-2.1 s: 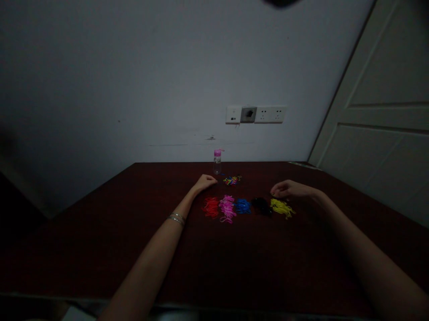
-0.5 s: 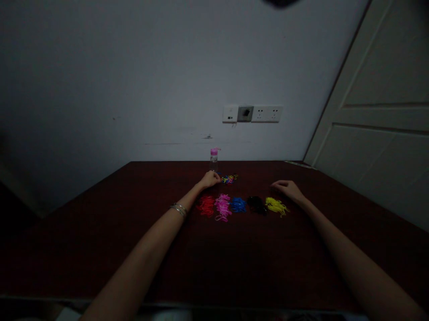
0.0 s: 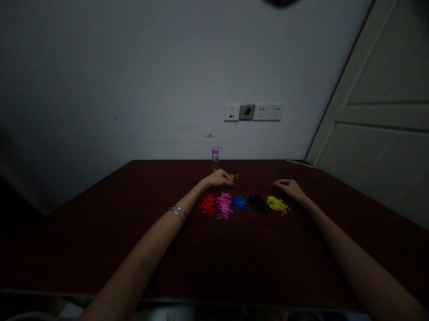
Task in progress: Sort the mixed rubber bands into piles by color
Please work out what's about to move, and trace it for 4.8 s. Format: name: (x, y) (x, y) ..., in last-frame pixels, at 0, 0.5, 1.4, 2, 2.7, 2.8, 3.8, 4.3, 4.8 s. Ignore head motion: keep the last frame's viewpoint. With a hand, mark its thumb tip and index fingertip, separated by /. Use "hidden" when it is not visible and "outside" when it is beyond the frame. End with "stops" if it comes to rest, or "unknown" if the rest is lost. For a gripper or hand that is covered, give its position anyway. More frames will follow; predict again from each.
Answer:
black rubber band: (233, 185) (262, 194) (255, 192) (256, 194) hidden hidden hidden hidden hidden
red rubber band: (233, 185) (262, 192) (257, 191) (260, 190) (270, 180) (269, 179) (208, 196) hidden hidden
left hand: (232, 185)/(231, 186) (263, 192)/(261, 193) (254, 191)/(255, 192) (256, 192)/(256, 193) (264, 191)/(266, 193) (255, 185)/(257, 188) (210, 174)/(211, 179) (210, 176)/(212, 179) (221, 183)/(217, 182)
right hand: (275, 185)/(273, 186) (273, 184)/(271, 186) (258, 191)/(256, 192) (261, 188)/(259, 189) (271, 177)/(269, 177) (269, 177)/(267, 178) (211, 198)/(209, 198) (239, 178)/(237, 178) unknown

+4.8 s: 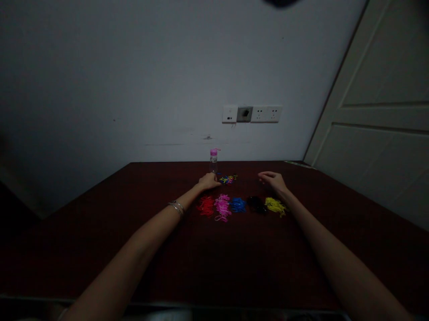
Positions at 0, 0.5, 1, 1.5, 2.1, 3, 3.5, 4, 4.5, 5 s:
red rubber band: hidden hidden hidden hidden (229, 181) (206, 196) hidden hidden hidden hidden
left hand: (220, 185)/(216, 184) (214, 185)/(214, 185) (210, 185)/(209, 186) (206, 173)/(208, 179) (207, 172)/(208, 179) (205, 173)/(208, 179) (208, 174)/(208, 179) (226, 185)/(224, 183) (225, 181)/(224, 182) (221, 177)/(222, 177)

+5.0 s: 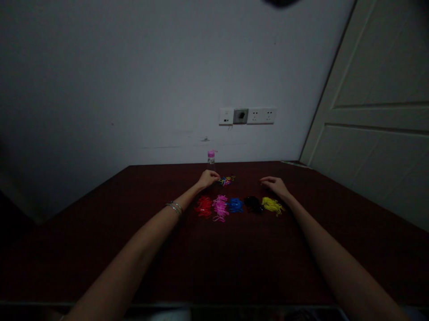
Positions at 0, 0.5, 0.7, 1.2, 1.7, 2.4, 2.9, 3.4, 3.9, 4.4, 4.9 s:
black rubber band: (221, 181) (251, 197) hidden hidden hidden hidden hidden hidden hidden hidden hidden
yellow rubber band: hidden hidden hidden hidden hidden (232, 178) (234, 178) (251, 186) (268, 196) hidden hidden
black rubber band: hidden hidden hidden hidden hidden hidden hidden hidden hidden (219, 190) (230, 193)
left hand: (219, 179)/(220, 178) (249, 196)/(250, 197) (250, 196)/(251, 197) (210, 173)/(212, 178) (209, 172)/(212, 179) (208, 174)/(212, 180) (208, 173)/(212, 180) (208, 174)/(212, 180) (213, 181)/(214, 184) (219, 192)/(220, 191) (229, 192)/(231, 194)
right hand: (263, 183)/(261, 182) (263, 183)/(260, 182) (263, 183)/(260, 182) (263, 183)/(260, 182) (246, 184)/(243, 182) (235, 178)/(232, 175) (236, 178)/(233, 170) (254, 187)/(249, 180) (271, 195)/(265, 191) (271, 190)/(267, 187) (270, 190)/(267, 188)

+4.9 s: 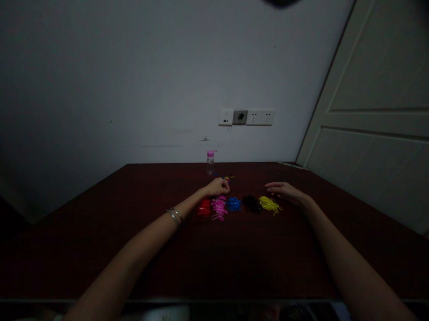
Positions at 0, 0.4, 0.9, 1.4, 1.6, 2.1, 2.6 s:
black rubber band: (229, 193) (250, 200) hidden hidden hidden hidden hidden
left hand: (227, 192)/(229, 193) (248, 200)/(249, 200) (213, 178)/(210, 183) (205, 175)/(205, 182) stops
right hand: (268, 190)/(264, 188) (268, 190)/(264, 188) (267, 190)/(264, 189) (249, 180)/(247, 179) (241, 179)/(237, 178) (234, 176)/(232, 178) (239, 177)/(236, 176)

